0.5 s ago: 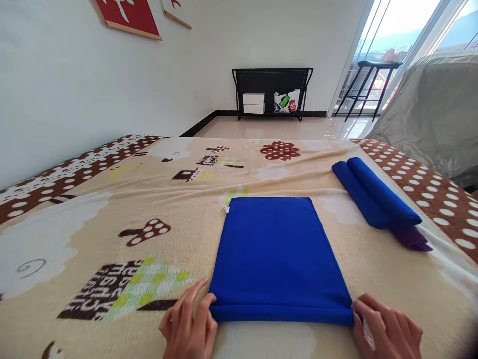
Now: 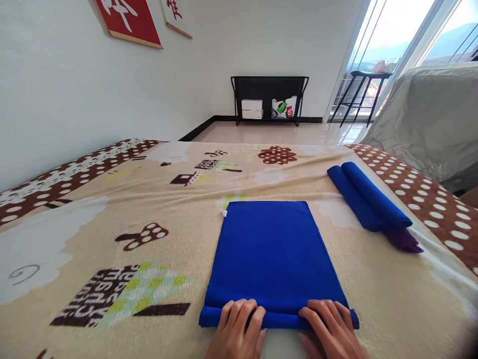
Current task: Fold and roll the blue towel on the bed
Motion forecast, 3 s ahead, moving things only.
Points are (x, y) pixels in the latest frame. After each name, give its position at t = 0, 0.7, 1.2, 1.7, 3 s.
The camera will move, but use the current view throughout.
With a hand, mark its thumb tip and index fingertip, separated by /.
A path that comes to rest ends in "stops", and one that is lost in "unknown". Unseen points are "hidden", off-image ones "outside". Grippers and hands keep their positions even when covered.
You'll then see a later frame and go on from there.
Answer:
left hand: (254, 325)/(264, 311) (244, 320)/(253, 308) (209, 309)/(211, 303) unknown
right hand: (308, 329)/(302, 315) (315, 318)/(306, 310) (347, 319)/(339, 304) (340, 323)/(330, 313) (322, 325)/(321, 286)

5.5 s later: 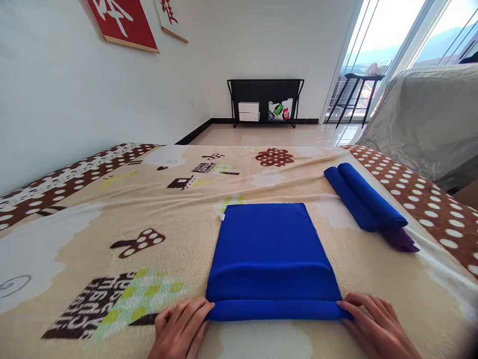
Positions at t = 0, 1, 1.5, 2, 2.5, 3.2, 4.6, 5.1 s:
blue towel: (270, 262) (270, 250) (268, 251) (271, 271) (271, 281) stops
left hand: (200, 319)/(214, 306) (233, 308)/(247, 283) (207, 301)/(226, 282) (188, 334)/(220, 310) unknown
right hand: (348, 322)/(340, 304) (311, 308)/(296, 284) (336, 295)/(322, 280) (365, 319)/(336, 303) (304, 358)/(287, 330) (294, 319)/(292, 283) (301, 270)/(298, 241) (318, 250)/(314, 232)

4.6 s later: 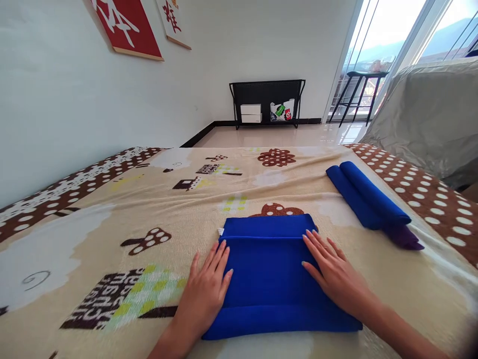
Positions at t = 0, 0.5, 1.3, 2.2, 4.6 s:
left hand: (233, 272)/(236, 248) (225, 258)/(229, 240) (231, 213)/(230, 215) (243, 229)/(240, 214) (211, 313)/(217, 298)
right hand: (303, 266)/(300, 238) (320, 247)/(315, 230) (306, 206)/(307, 211) (293, 228)/(292, 211) (351, 307)/(341, 292)

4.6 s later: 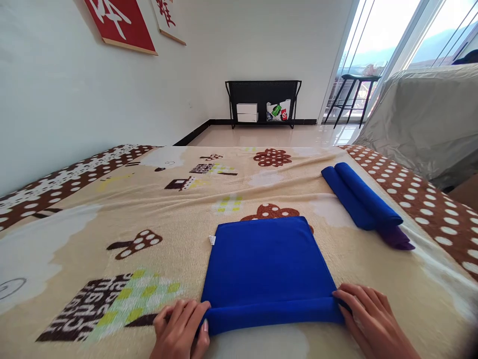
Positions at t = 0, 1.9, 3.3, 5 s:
left hand: (203, 320)/(210, 304) (227, 329)/(247, 303) (218, 317)/(226, 292) (203, 323)/(219, 302)
right hand: (346, 310)/(336, 295) (329, 313)/(306, 295) (318, 313)/(313, 287) (335, 307)/(320, 289)

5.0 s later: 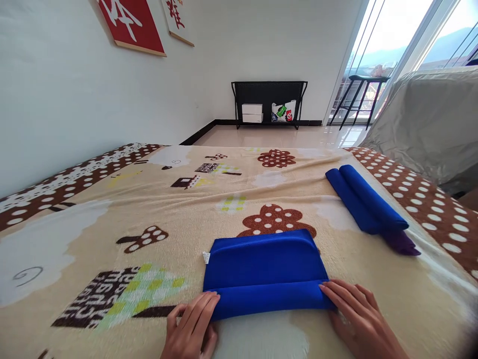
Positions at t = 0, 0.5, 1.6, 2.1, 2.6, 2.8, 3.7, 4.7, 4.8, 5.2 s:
blue towel: (267, 273) (266, 302) (265, 295) (262, 276) (264, 262) (264, 262) (261, 261) outside outside outside
left hand: (206, 317)/(221, 297) (202, 331)/(221, 310) (202, 335)/(220, 312) (220, 291)/(237, 269) (239, 276)/(244, 248) (221, 276)/(229, 250) (210, 272)/(217, 253) outside outside outside
right hand: (336, 308)/(321, 290) (340, 314)/(320, 299) (346, 324)/(326, 301) (319, 281)/(301, 261) (300, 271)/(289, 247) (308, 269)/(297, 245) (311, 261)/(303, 244) unknown

